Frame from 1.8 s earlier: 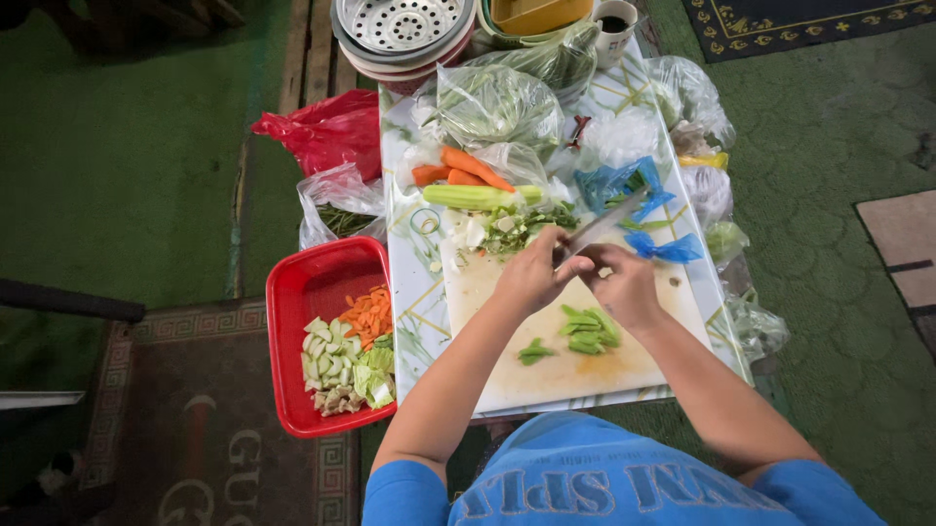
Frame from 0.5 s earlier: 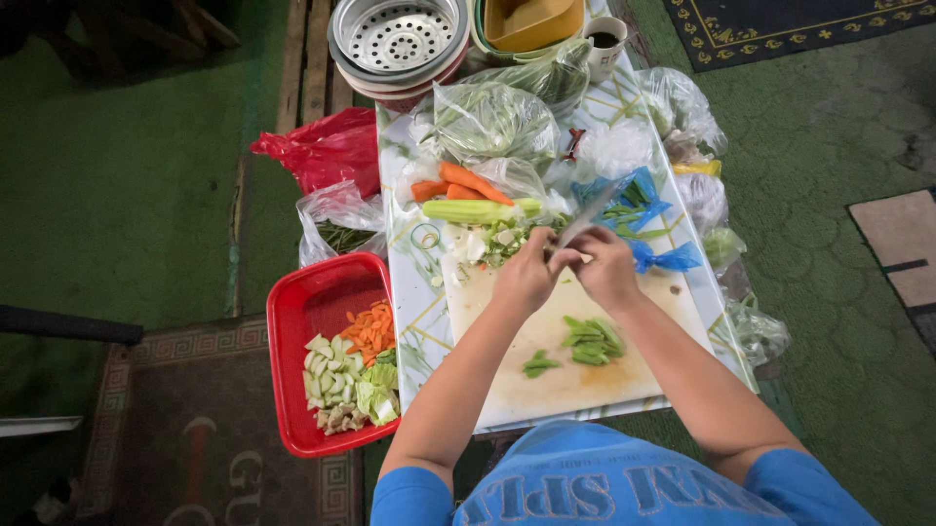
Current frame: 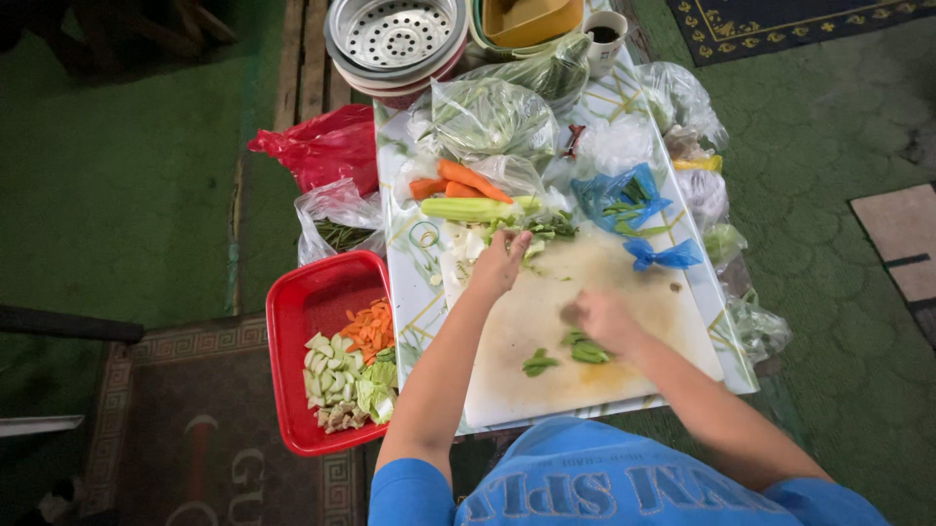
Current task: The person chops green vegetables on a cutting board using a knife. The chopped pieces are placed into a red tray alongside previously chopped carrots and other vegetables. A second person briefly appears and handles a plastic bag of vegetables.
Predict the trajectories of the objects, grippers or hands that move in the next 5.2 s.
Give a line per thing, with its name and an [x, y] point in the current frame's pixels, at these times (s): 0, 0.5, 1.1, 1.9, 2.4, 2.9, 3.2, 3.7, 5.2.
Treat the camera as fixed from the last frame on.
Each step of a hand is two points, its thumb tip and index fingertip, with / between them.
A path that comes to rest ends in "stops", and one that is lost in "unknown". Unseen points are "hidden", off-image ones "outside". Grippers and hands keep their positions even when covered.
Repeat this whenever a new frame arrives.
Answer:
kitchen knife with yellow handle: [510, 244] [521, 244] [567, 248] [518, 240] [547, 244] [511, 251] [497, 251] [514, 238] [504, 256]
green pea pod: hidden [624, 222] [609, 223] [579, 226] [555, 246] [555, 304] [554, 333] hidden hidden
green pea pod: hidden hidden hidden hidden hidden hidden hidden [624, 223] [557, 235]
left hand: [530, 230]/[515, 236] [541, 236]/[525, 238] [589, 259]/[567, 214] [533, 232]/[521, 235] [562, 249]/[546, 238] [535, 229]/[528, 234] [509, 223]/[502, 214] [522, 233]/[521, 236] [519, 239]/[512, 240]
right hand: [565, 316]/[570, 314] [621, 233]/[622, 226] [581, 233]/[582, 224] [573, 229]/[587, 222] [544, 242]/[548, 245] [549, 247]/[551, 246] [556, 328]/[551, 327] [631, 233]/[625, 222] [559, 238]/[571, 231]

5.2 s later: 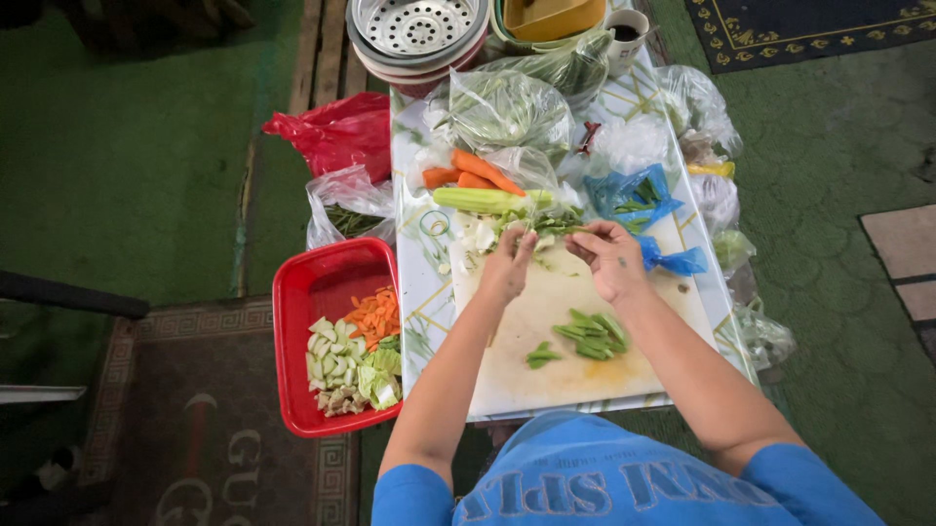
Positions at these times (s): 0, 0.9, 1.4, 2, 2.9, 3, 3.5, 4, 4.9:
kitchen knife with yellow handle: [518, 248] [523, 241] [535, 237] [576, 255] [548, 255] [550, 256] [547, 249] [525, 244] [524, 293]
left hand: [534, 232]/[526, 233] [533, 232]/[530, 241] [548, 231]/[543, 226] [596, 263]/[582, 230] [572, 249]/[563, 228] [572, 249]/[563, 236] [559, 233]/[561, 242] [532, 230]/[534, 224] [531, 292]/[527, 289]
right hand: [573, 234]/[586, 227] [569, 310]/[564, 306] [618, 230]/[617, 224] [591, 259]/[590, 264] [585, 241]/[601, 238] [576, 245]/[593, 238] [558, 249]/[563, 246] [596, 286]/[595, 284] [632, 231]/[633, 224]

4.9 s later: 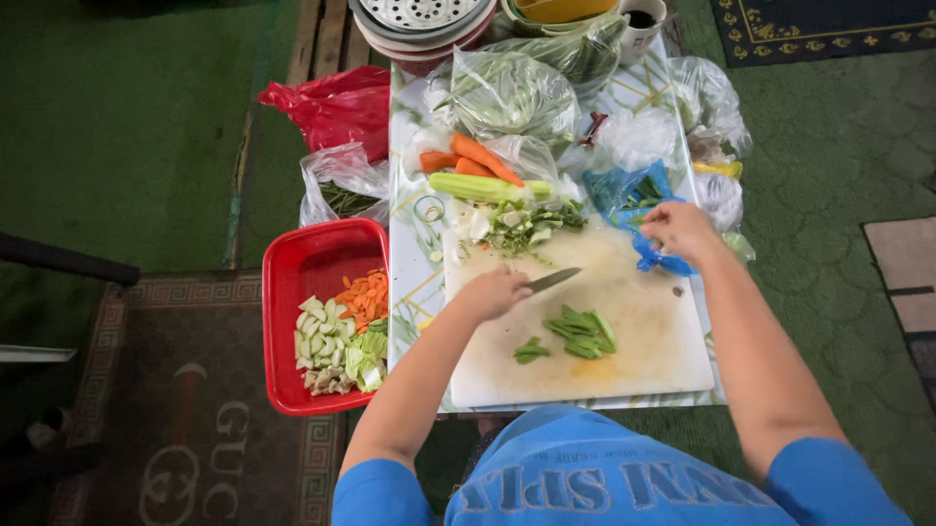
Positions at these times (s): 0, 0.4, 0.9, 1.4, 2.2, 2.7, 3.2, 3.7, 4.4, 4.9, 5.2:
kitchen knife with yellow handle: [526, 288] [534, 252] [563, 268] [532, 253] [560, 246] [524, 251] [522, 251] [563, 262] [569, 274] [523, 244] [568, 246]
green pea pod: [638, 221] [603, 252] [590, 256] [574, 260] [578, 241] hidden hidden hidden hidden hidden hidden
green pea pod: hidden hidden hidden hidden hidden hidden hidden hidden hidden [594, 235] [577, 245]
left hand: [534, 288]/[529, 283] [549, 265]/[549, 234] [586, 286]/[574, 250] [560, 242]/[548, 244] [574, 240]/[567, 240] [537, 250]/[527, 251] [546, 246]/[531, 242] [588, 276]/[574, 241] [592, 289]/[573, 260] [551, 236]/[542, 228] [583, 254]/[572, 231]
right hand: [643, 230]/[645, 223] [600, 263]/[606, 255] [580, 276]/[579, 278] [580, 261]/[572, 251] [568, 241]/[572, 243] [588, 284]/[590, 280] [625, 199]/[630, 194] [605, 252]/[594, 234] [575, 281]/[585, 280] [595, 240]/[609, 239] [577, 245]/[596, 243]

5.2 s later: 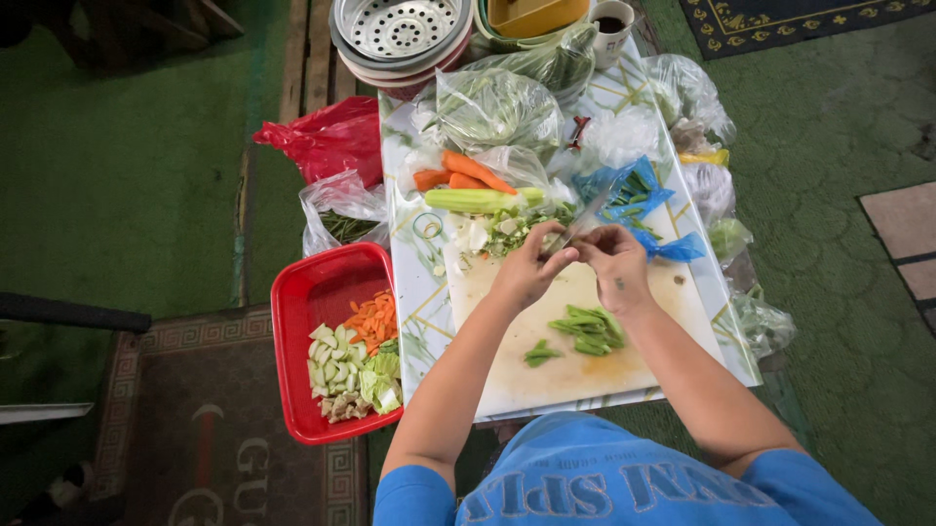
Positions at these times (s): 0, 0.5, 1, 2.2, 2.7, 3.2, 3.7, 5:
kitchen knife with yellow handle: [562, 243] [553, 244] [513, 251] [571, 255] [523, 255] [535, 238] [519, 244] [538, 249]
green pea pod: [570, 241] [570, 233] [576, 311] hidden hidden hidden hidden hidden
left hand: [577, 248]/[565, 228] [567, 231]/[563, 239] [527, 227]/[519, 228] [590, 266]/[567, 247] [546, 236]/[542, 217] [540, 221]/[540, 234] [527, 231]/[525, 234] [556, 246]/[550, 232]
right hand: [571, 241]/[589, 237] [560, 239]/[565, 256] [580, 301]/[578, 298] [572, 265]/[587, 279] [571, 236]/[588, 235] [539, 241]/[540, 236] [590, 283]/[590, 276] [601, 234]/[597, 218]

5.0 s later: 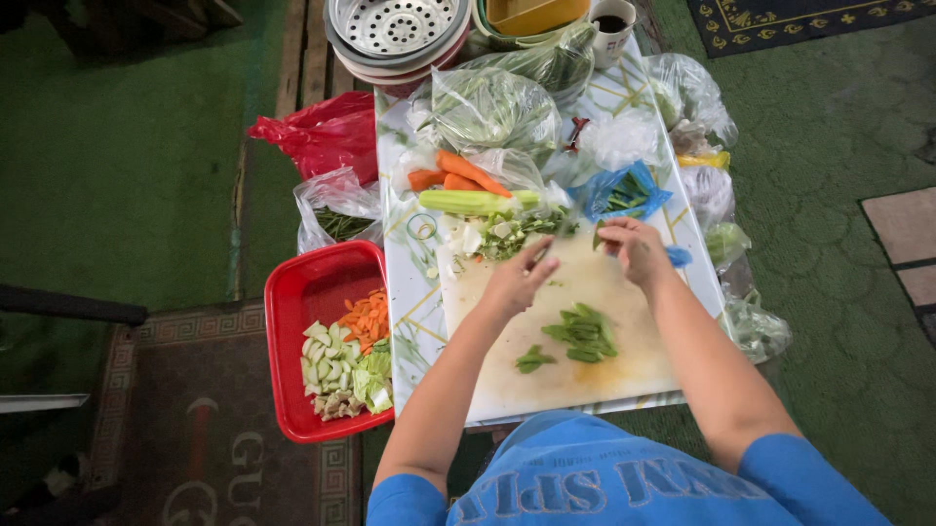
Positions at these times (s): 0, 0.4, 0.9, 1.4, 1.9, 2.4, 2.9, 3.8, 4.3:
kitchen knife with yellow handle: [535, 259] [564, 259] [523, 247] [548, 240] [506, 248] [515, 255] [516, 249] [528, 266] [555, 271]
green pea pod: [597, 235] [587, 234] [570, 233] [548, 240] [570, 316] hidden hidden hidden hidden
green pea pod: hidden hidden hidden hidden hidden hidden [611, 211] [609, 232] [577, 271]
left hand: [554, 257]/[548, 241] [588, 271]/[569, 244] [529, 246]/[530, 231] [561, 245]/[544, 233] [518, 226]/[510, 218] [541, 249]/[525, 231] [535, 246]/[528, 228] [560, 266]/[553, 243] [576, 282]/[568, 257]
right hand: [600, 242]/[597, 226] [576, 260]/[582, 266] [573, 233]/[586, 226] [537, 244]/[546, 244] [575, 317]/[572, 313] [600, 207]/[607, 197] [616, 211]/[611, 203] [615, 248]/[617, 231] [583, 288]/[587, 270]

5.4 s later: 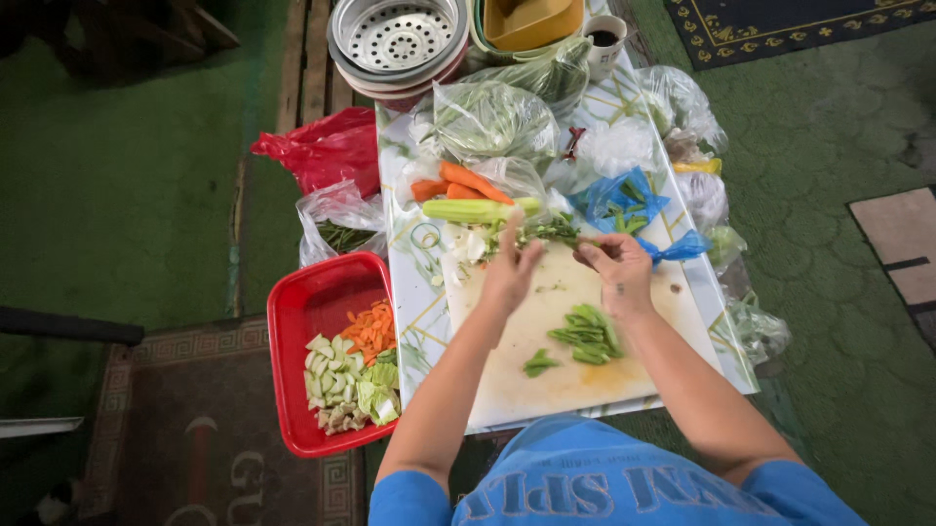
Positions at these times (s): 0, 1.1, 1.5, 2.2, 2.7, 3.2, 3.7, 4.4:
kitchen knife with yellow handle: [516, 248] [510, 248] [536, 251] [568, 261] [492, 246] [527, 246] [505, 252] [526, 249]
green pea pod: hidden hidden [608, 206] [588, 219] [570, 231] [545, 237] hidden hidden
left hand: [541, 239]/[519, 216] [528, 228]/[516, 234] [559, 253]/[542, 230] [590, 277]/[562, 249] [516, 219]/[501, 226] [553, 234]/[540, 233] [519, 241]/[512, 241] [555, 247]/[536, 224]
right hand: [579, 244]/[591, 239] [606, 242]/[611, 251] [605, 211]/[612, 204] [563, 270]/[577, 265] [581, 231]/[597, 220] [539, 240]/[550, 229] [573, 302]/[571, 297] [597, 231]/[604, 217]

